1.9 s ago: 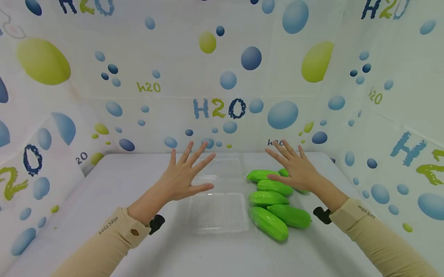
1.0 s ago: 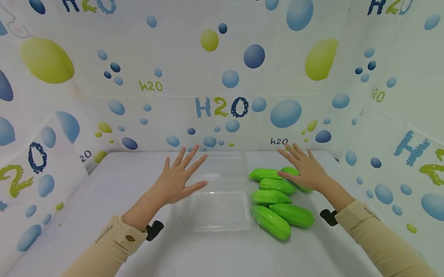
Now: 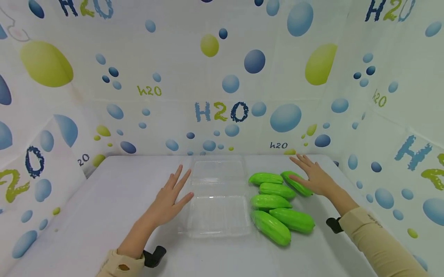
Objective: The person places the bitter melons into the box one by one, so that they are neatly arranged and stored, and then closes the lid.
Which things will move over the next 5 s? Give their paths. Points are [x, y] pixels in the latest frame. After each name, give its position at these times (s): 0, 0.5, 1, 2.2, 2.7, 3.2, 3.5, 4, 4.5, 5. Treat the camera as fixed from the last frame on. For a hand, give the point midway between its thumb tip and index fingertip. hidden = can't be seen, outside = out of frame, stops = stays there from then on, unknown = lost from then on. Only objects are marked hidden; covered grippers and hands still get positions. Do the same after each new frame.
small green bitter melon: [297, 183] [297, 183] [297, 183] [297, 183] [296, 182] [297, 182] [297, 180] [298, 177] [296, 176] [287, 174]
right hand: [285, 167] [287, 171] [288, 174] [291, 180] [292, 182] [293, 182] [294, 180] [296, 178] [293, 178] [286, 176]

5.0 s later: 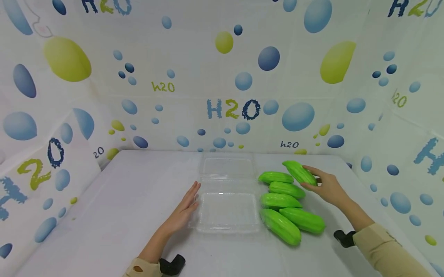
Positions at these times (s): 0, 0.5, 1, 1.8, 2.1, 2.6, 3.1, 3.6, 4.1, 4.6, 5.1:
small green bitter melon: [300, 173] [292, 172] [283, 171] [272, 173] [266, 176] [257, 180] [245, 185] [239, 190] [233, 196] [227, 200] [223, 202]
right hand: [298, 176] [289, 175] [280, 174] [268, 176] [263, 179] [253, 183] [241, 187] [235, 193] [229, 198] [223, 201] [218, 203]

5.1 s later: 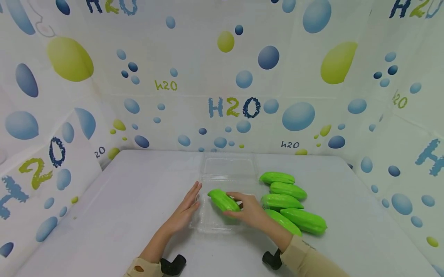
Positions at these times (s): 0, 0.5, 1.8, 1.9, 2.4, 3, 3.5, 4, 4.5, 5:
small green bitter melon: [224, 202] [221, 204] [210, 209] stops
right hand: [219, 203] [215, 203] [209, 208] [208, 208] [204, 208] [209, 203] [220, 194] [232, 189] [244, 188] [258, 187]

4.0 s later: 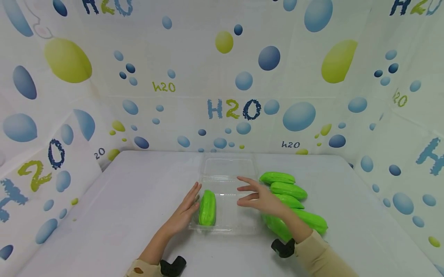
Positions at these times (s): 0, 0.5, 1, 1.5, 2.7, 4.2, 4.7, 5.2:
plump green bitter melon: [307, 221] [307, 221] [307, 221] [307, 221] [307, 221] [304, 218] [307, 214] [308, 205]
right hand: [231, 190] [243, 188] [257, 188] [273, 188] [294, 195] [299, 215] [303, 209] [305, 201]

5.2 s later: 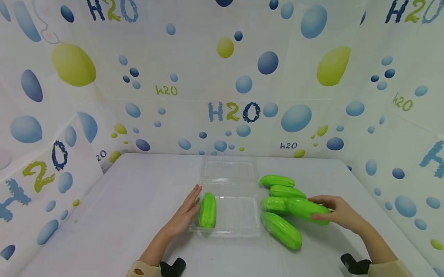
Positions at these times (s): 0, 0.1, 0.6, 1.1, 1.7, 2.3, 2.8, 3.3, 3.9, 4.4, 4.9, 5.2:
plump green bitter melon: [308, 211] [307, 209] [303, 201] [296, 196] [286, 190] [270, 185] [261, 184] [254, 183] [247, 184] [242, 186] [239, 190] [237, 193]
right hand: [305, 207] [304, 205] [298, 198] [292, 193] [281, 187] [266, 183] [257, 182] [249, 181] [242, 181] [238, 184] [235, 188] [233, 192]

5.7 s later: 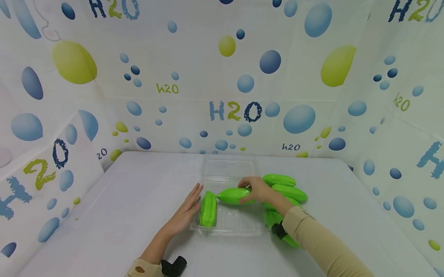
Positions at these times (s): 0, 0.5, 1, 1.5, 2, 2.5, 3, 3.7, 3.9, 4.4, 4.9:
right hand: [232, 196] [232, 198] [233, 193] [235, 184] [241, 176] [248, 175] [258, 177] [273, 184] [277, 188] [281, 198] [282, 209]

